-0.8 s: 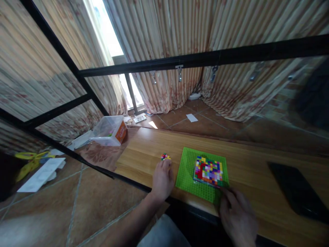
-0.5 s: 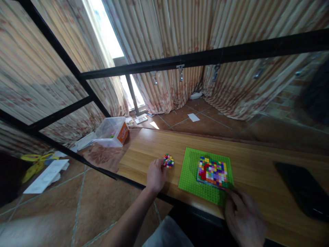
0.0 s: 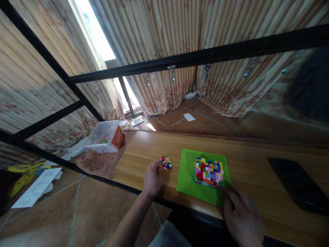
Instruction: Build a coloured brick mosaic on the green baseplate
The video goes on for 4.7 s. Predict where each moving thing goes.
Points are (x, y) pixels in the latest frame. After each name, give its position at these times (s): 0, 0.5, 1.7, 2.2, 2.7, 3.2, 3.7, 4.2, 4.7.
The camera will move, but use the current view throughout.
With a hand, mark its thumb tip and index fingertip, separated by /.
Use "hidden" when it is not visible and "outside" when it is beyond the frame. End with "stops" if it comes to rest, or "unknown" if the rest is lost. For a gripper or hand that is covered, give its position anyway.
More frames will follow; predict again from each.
small toy brick: (161, 165) (199, 168) hidden hidden hidden hidden hidden hidden hidden
left hand: (160, 168)/(164, 163) (198, 169)/(205, 168) (203, 168)/(207, 170) (205, 167)/(207, 170) (206, 168)/(201, 156) (204, 169)/(198, 157) (169, 169)/(173, 168) (172, 167)/(175, 166) (200, 167)/(205, 168)

